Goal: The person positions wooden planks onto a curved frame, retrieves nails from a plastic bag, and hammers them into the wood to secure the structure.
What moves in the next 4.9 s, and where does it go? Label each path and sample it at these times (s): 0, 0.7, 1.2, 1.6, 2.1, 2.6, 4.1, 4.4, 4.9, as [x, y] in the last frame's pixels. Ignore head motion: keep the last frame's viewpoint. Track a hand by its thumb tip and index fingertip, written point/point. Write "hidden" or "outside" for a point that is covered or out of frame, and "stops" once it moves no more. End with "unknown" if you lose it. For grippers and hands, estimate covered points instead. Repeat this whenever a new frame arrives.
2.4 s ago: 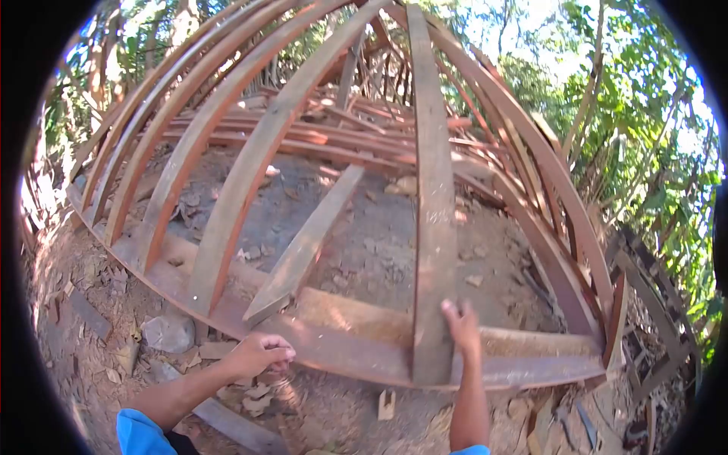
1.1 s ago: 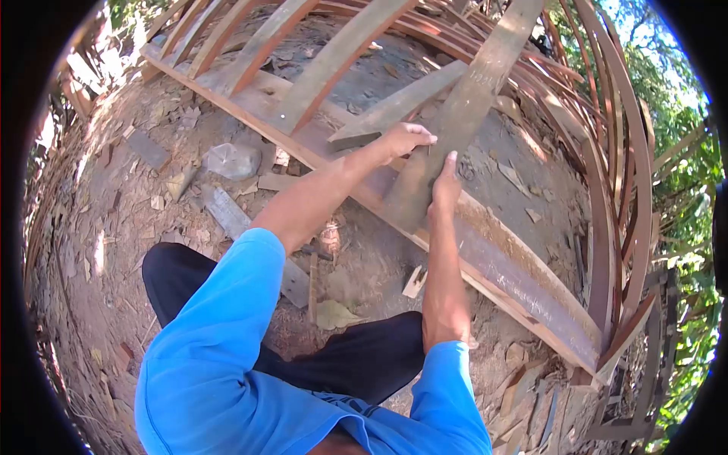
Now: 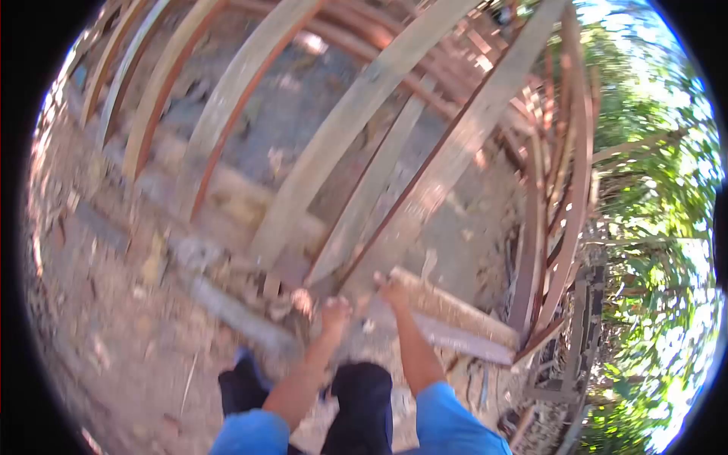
long wide wooden plank: [455, 159] [487, 100] [497, 88] [505, 91] [508, 102] [509, 104] [515, 97] [511, 96] [509, 98]
left hand: [343, 298]/[346, 303] [337, 253]/[337, 254] [342, 239]/[343, 241] [345, 235]/[346, 237] [348, 234]/[350, 237] [352, 231]/[353, 234] [379, 211]/[380, 215] [379, 212]/[380, 217] [378, 219]/[379, 224]
right hand: [374, 275]/[388, 275] [438, 216]/[423, 224] [483, 122]/[467, 127] [492, 127]/[474, 129] [499, 133]/[478, 133] [497, 136]/[478, 136] [493, 139]/[476, 141] [497, 133]/[478, 139] [459, 185]/[465, 186]

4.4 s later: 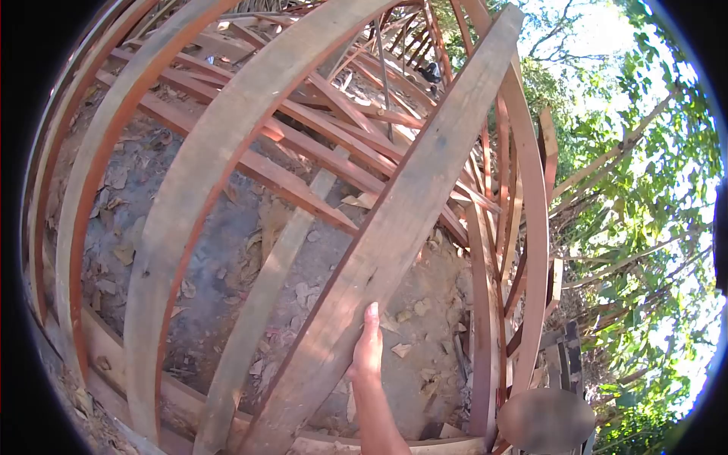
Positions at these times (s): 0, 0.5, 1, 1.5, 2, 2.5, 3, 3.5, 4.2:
long wide wooden plank: [396, 225] [404, 227] [273, 425] outside outside outside outside outside outside
left hand: [258, 383]/[263, 385] [258, 391]/[263, 394] outside outside outside outside outside outside outside
right hand: [373, 305]/[353, 305] [321, 390]/[342, 374] outside/[269, 449] [265, 453]/[270, 445] outside outside outside outside outside

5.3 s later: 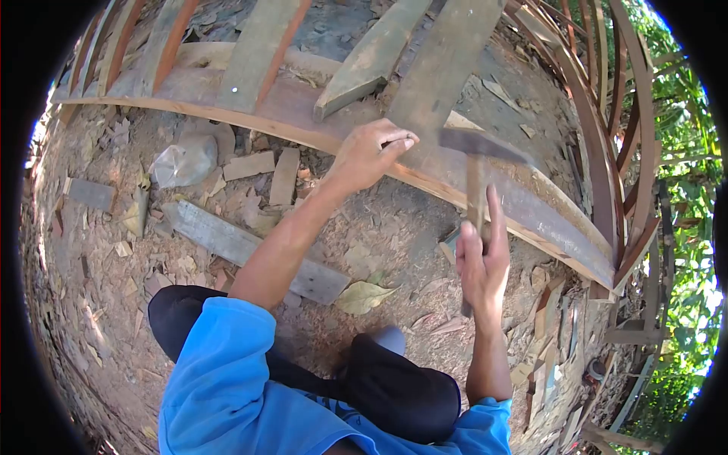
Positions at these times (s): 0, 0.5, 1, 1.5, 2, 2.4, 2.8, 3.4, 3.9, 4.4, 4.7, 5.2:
long wide wooden plank: [453, 51] [453, 51] [453, 51] [454, 49] [450, 46] [447, 50] [445, 47] [449, 42] [450, 37] [454, 37] [461, 38] [463, 29]
hammer with wooden handle: [475, 182] [468, 151] [439, 179] [447, 172] [514, 108] [428, 149] [428, 145] [428, 140] [476, 120] [418, 261] [380, 289] [448, 184]
left hand: [408, 142]/[411, 139] [409, 142]/[410, 140] [395, 121]/[397, 115] [454, 84]/[414, 92] [453, 80]/[410, 85] [452, 83]/[411, 90] [455, 88]/[412, 93] [454, 75]/[412, 88] [452, 84]/[408, 87] [449, 81]/[406, 74] [451, 81]/[402, 69] [453, 79]/[403, 53]
right hand: [464, 228]/[484, 198] [460, 201]/[473, 162] [445, 220]/[453, 186] [449, 215]/[460, 181] [510, 185]/[531, 145] [452, 204]/[458, 167] [501, 198]/[503, 182] [458, 197]/[470, 158] [471, 186]/[487, 139] [417, 298]/[429, 270] [379, 311]/[386, 297] [447, 224]/[466, 189]

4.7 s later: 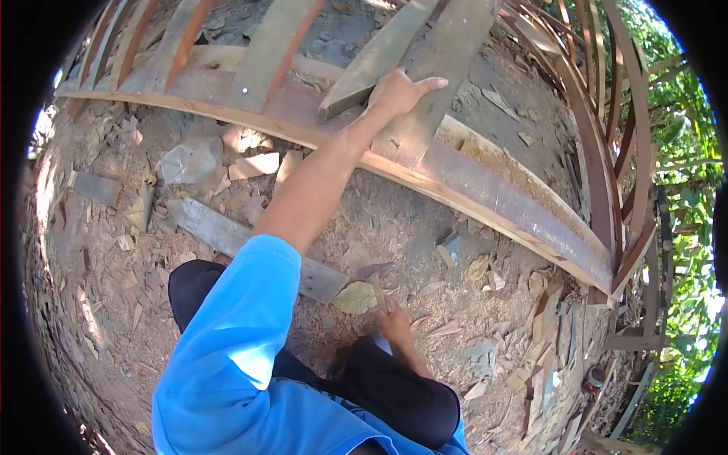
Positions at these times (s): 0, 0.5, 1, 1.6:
hammer with wooden handle: [378, 288] [440, 180] [417, 173] [587, 189]
left hand: [446, 86]/[401, 76] [447, 84]/[402, 60] stops
right hand: [376, 310]/[384, 296] [440, 217]/[458, 185] [437, 220]/[441, 188] [611, 161]/[597, 155]

